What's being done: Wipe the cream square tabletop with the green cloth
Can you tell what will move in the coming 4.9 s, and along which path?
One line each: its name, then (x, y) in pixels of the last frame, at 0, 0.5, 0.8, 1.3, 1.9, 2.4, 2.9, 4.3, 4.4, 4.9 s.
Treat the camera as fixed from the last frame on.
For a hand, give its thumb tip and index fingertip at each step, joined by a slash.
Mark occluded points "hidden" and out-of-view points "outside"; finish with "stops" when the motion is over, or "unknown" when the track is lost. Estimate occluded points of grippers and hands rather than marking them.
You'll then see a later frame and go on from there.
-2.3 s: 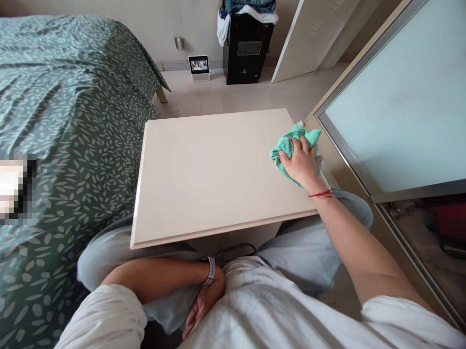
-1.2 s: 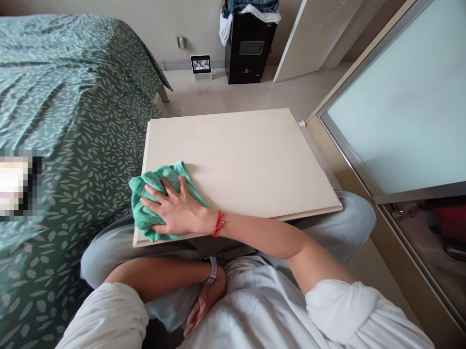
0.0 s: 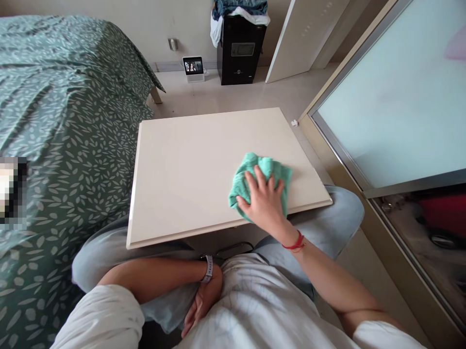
green cloth: (260, 186) (149, 218) (146, 173) (189, 126) (276, 124) (211, 136) (161, 169) (159, 183) (153, 187) (232, 156)
right hand: (238, 194)/(243, 174) (158, 235)/(131, 237) (137, 192)/(124, 178) (168, 133)/(175, 122) (263, 124)/(269, 115) (193, 144)/(197, 129) (157, 188)/(142, 169) (149, 202)/(137, 182) (146, 209)/(129, 193) (221, 169)/(215, 150)

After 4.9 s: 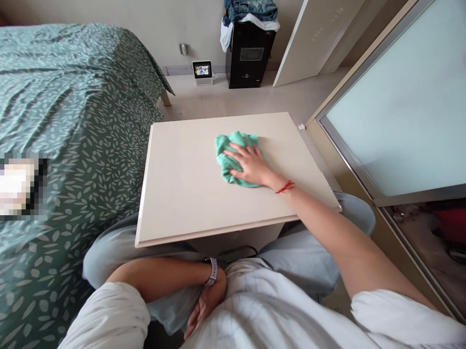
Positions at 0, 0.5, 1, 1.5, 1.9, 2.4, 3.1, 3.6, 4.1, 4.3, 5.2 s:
green cloth: (239, 159) (294, 172) (168, 199) (181, 211) (276, 198) (303, 157) (252, 123) (166, 143) (158, 218) (156, 220) (227, 123)
left hand: (203, 322)/outside (204, 322)/outside (209, 325)/(182, 343) unknown
right hand: (228, 171)/(222, 153) (272, 169)/(279, 156) (150, 219)/(149, 192) (177, 240)/(161, 218) (269, 220)/(259, 194) (290, 163)/(290, 146) (233, 127)/(236, 113) (153, 157)/(146, 140) (161, 236)/(134, 234) (157, 238)/(131, 236) (213, 122)/(216, 112)

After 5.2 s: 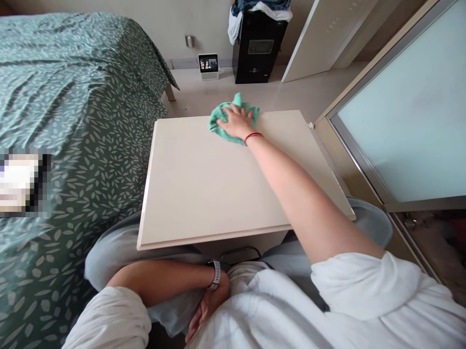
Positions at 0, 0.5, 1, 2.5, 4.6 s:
green cloth: (234, 120) (298, 134) (201, 140) (265, 161) (181, 197)
left hand: (203, 325)/outside (203, 321)/outside (204, 322)/outside (202, 319)/outside (197, 312)/outside
right hand: (219, 119)/(223, 108) (283, 126)/(294, 120) (182, 149)/(183, 130) (247, 166)/(250, 147) (162, 215)/(161, 186)

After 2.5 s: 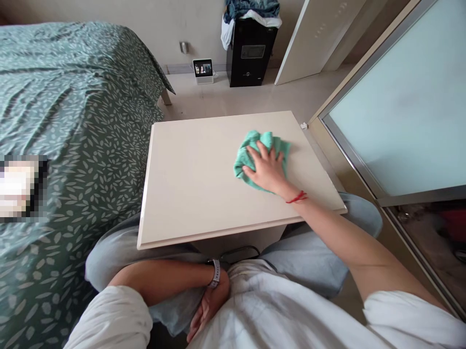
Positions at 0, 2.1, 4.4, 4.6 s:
green cloth: (261, 161) (179, 198) (182, 131) (158, 155)
left hand: (204, 320)/outside (198, 312)/outside (195, 307)/(186, 334) (206, 325)/outside
right hand: (243, 166)/(246, 148) (161, 216)/(160, 187) (170, 144)/(167, 127) (149, 172)/(138, 158)

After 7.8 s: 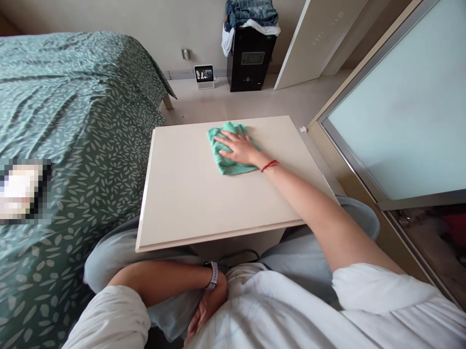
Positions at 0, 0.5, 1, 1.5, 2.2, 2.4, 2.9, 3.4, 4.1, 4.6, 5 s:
green cloth: (233, 148) (292, 158) (204, 168) (208, 181) (301, 175) (267, 176) (164, 209) (239, 186) (295, 194) (189, 208) (164, 223)
left hand: (182, 261)/(166, 268) (202, 328)/outside (204, 332)/(190, 345) (206, 330)/(187, 348) (200, 327)/outside (201, 324)/outside (202, 322)/outside (202, 325)/outside (204, 325)/outside (205, 332)/outside unknown
right hand: (218, 154)/(211, 138) (277, 153)/(279, 140) (183, 176)/(182, 155) (197, 188)/(183, 176) (285, 166)/(289, 156) (247, 172)/(251, 158) (143, 225)/(137, 202) (222, 194)/(214, 176) (275, 186)/(282, 173) (162, 219)/(163, 193) (163, 241)/(135, 238)

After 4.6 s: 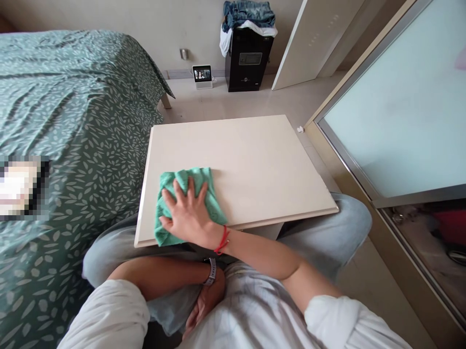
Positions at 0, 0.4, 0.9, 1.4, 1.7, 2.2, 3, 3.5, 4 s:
green cloth: (187, 205) (163, 219) (285, 203) (299, 159) (286, 130) (205, 131) (170, 216) (158, 163) (227, 130)
right hand: (160, 216)/(162, 190) (162, 238)/(134, 235) (271, 217)/(261, 196) (287, 155)/(286, 141) (278, 124)/(281, 116) (190, 135)/(187, 122) (168, 233)/(143, 235) (138, 173)/(133, 162) (212, 131)/(210, 119)

